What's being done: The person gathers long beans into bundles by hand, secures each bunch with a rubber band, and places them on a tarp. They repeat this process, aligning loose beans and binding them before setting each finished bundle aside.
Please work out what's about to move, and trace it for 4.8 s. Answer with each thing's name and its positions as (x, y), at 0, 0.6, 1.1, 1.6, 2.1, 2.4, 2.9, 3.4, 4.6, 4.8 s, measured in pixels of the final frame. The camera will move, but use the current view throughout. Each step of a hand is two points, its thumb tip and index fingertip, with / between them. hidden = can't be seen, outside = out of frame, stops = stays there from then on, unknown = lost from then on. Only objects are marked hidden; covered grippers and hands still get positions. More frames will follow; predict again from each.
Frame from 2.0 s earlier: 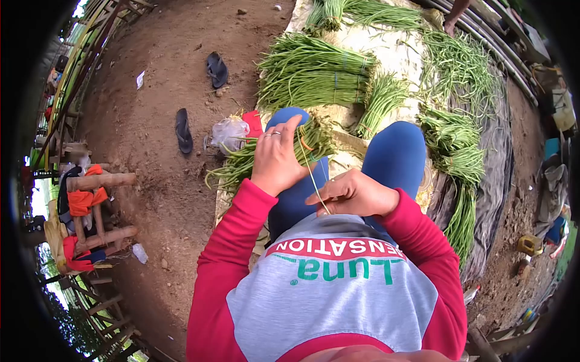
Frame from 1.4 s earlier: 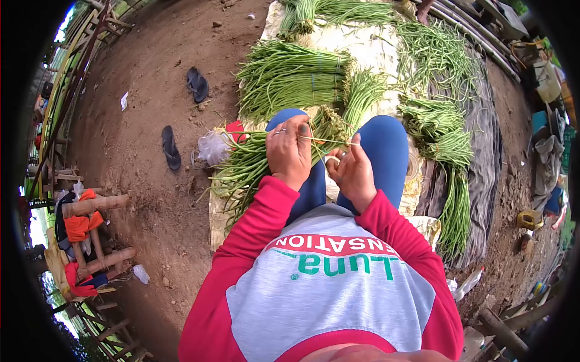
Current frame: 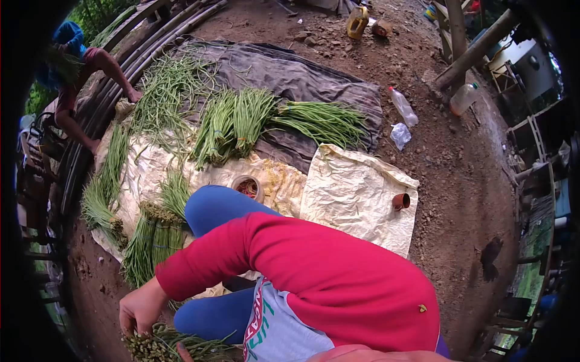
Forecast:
bundle of long beans: (177, 348) (126, 303) (109, 291) (115, 300) (174, 334) (188, 320) (187, 318) (183, 312) (188, 322) (189, 323)
yellow rubber band: hidden hidden hidden hidden hidden hidden hidden hidden (205, 181) (168, 268)
left hand: (186, 335)/(148, 335) (119, 344)/(92, 307) (129, 317)/(85, 335) (165, 279)/(131, 271) (180, 331)/(160, 328) (209, 325)/(173, 328) (202, 319)/(169, 314) (198, 312)/(164, 306) (199, 320)/(168, 316) (202, 318)/(168, 314)
right hand: (146, 341)/(138, 344) (144, 326)/(78, 278) (113, 307)/(81, 268) (129, 332)/(87, 284) (139, 302)/(142, 324) (179, 304)/(174, 309) (249, 194)/(247, 193) (245, 194)/(248, 191) (205, 181)/(197, 173) (172, 273)/(141, 250)

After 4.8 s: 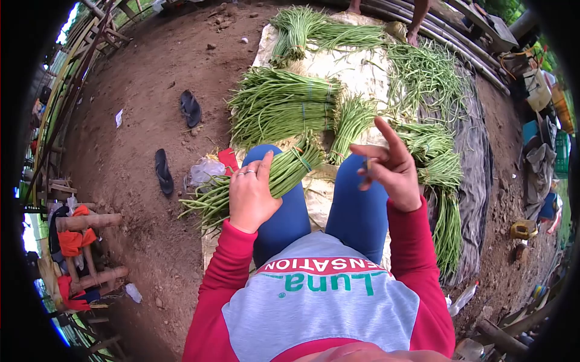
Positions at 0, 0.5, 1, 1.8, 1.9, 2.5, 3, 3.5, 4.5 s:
bundle of long beans: (265, 179) (239, 189) (252, 184) (267, 184) (266, 189) (261, 192) (283, 154) (348, 130) (350, 150)
yellow rubber band: (368, 167) (276, 198) (269, 208) (311, 155) (308, 147) (274, 182) (284, 182) (342, 149) (341, 162)
left hand: (275, 193)/(269, 152) (266, 195)/(253, 165) (273, 197)/(249, 159) (267, 149)/(265, 130) (269, 137)/(267, 112) (259, 195)/(247, 148) (284, 200)/(288, 144) (356, 136)/(284, 58) (295, 136)/(280, 106)
right hand: (369, 175)/(370, 125) (293, 197)/(259, 151) (281, 242)/(282, 214) (350, 136)/(308, 140) (344, 133)/(302, 143) (292, 182)/(281, 171) (299, 152)/(271, 107) (330, 105)/(335, 72) (332, 138)/(340, 106)

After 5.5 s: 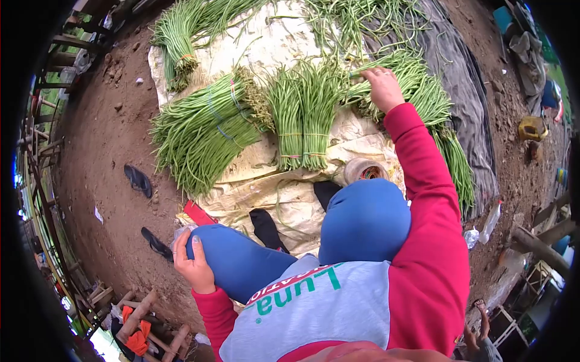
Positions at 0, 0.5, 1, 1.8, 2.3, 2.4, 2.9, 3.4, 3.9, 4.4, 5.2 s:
bundle of long beans: (399, 83) (399, 88) (398, 86) (501, 233) (393, 275) (397, 276) (506, 280) (477, 313) (299, 310) (301, 275) (276, 264)
left hand: (194, 239)/(188, 232) (192, 246)/(186, 238) (192, 255)/(185, 248) (462, 314)/(487, 270) (375, 284)/(382, 261) (377, 291)/(383, 270) (402, 320)/(404, 310) (406, 326)/(417, 304) (242, 320)/(223, 286) (236, 281)/(229, 276) (238, 265)/(227, 263)
right hand: (376, 88)/(361, 74) (381, 110)/(373, 87) (379, 105)/(368, 98) (507, 246)/(539, 221) (394, 269)/(395, 245) (410, 262)/(417, 239) unknown

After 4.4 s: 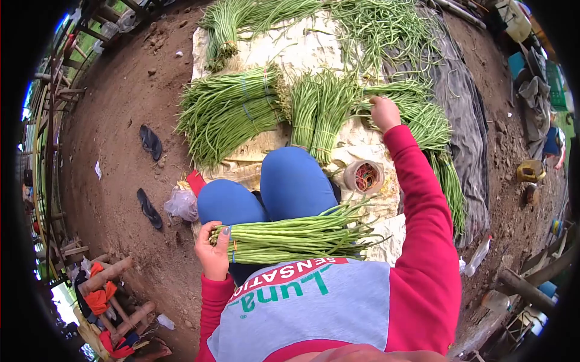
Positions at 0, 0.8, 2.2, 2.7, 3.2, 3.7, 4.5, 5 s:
bundle of long beans: (290, 237) (272, 217) (229, 248) (230, 244) (159, 254) (194, 249) (218, 223) (219, 219)
left hand: (226, 229)/(219, 225) (233, 213)/(223, 211) (191, 239)/(192, 220) (246, 261)/(219, 224) (191, 257)/(118, 238) (219, 251)/(195, 220) (236, 229)/(214, 194) (234, 228)/(212, 193)
right hand: (368, 106)/(365, 102) (372, 91)/(367, 80) (191, 234)/(188, 216) (198, 244)/(184, 217) (130, 248)/(109, 209) (229, 198)/(207, 212) (248, 197)/(241, 181) (350, 178)/(352, 174)

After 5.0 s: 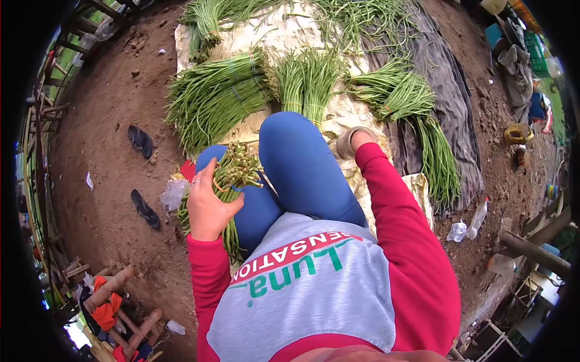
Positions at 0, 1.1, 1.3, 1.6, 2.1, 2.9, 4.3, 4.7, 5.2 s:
bundle of long beans: (222, 186) (209, 196) (206, 203) (192, 223) (196, 218) (201, 207) (134, 237) (187, 108) (183, 80)
orange rubber band: hidden (327, 115) (221, 187) (203, 205) (215, 204) (234, 186) (163, 231) (176, 85) (201, 93)
left hand: (237, 194)/(213, 159) (229, 200)/(199, 169) (229, 200)/(201, 172) (227, 205)/(187, 180) (214, 214)/(186, 193) (210, 181)/(212, 168) (167, 244)/(135, 209) unknown
right hand: (343, 146)/(344, 143) (333, 125)/(328, 92) (245, 212)/(204, 128) (218, 214)/(167, 162) (253, 196)/(246, 184) (273, 167)/(261, 188) (160, 277)/(81, 203) (182, 111)/(167, 36) (173, 123)/(180, 26)

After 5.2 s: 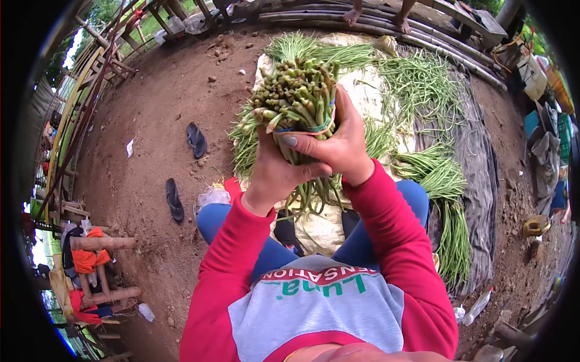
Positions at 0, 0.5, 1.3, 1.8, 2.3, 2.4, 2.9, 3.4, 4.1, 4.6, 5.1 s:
bundle of long beans: (299, 118) (294, 146) (302, 124) (266, 169) (256, 212) (248, 216) (240, 205) (243, 205) (242, 215) (238, 214) (233, 223)
orange rubber band: (308, 132) (303, 157) (304, 118) (277, 177) (260, 216) (264, 211) (263, 189) (264, 190) (263, 193) (262, 195) hidden
red rubber band: hidden hidden hidden hidden hidden hidden hidden hidden (261, 203) (255, 160) (255, 231)
left hand: (329, 175)/(283, 98) (290, 176)/(282, 113) (319, 161)/(284, 87) (286, 157)/(258, 126) (254, 229)/(234, 201) (250, 232)/(235, 198) (249, 219)/(235, 183) (250, 218)/(237, 185) (256, 216)/(247, 188) (246, 222)/(230, 200) (269, 225)/(248, 194)
right hand: (286, 142)/(307, 79) (294, 176)/(279, 114) (283, 128)/(293, 89) (373, 111)/(255, 80) (259, 193)/(246, 192) (266, 204)/(261, 193) (386, 212)/(386, 210) (387, 211)/(390, 210) (272, 232)/(257, 157) (287, 198)/(259, 164) (235, 259)/(238, 237)

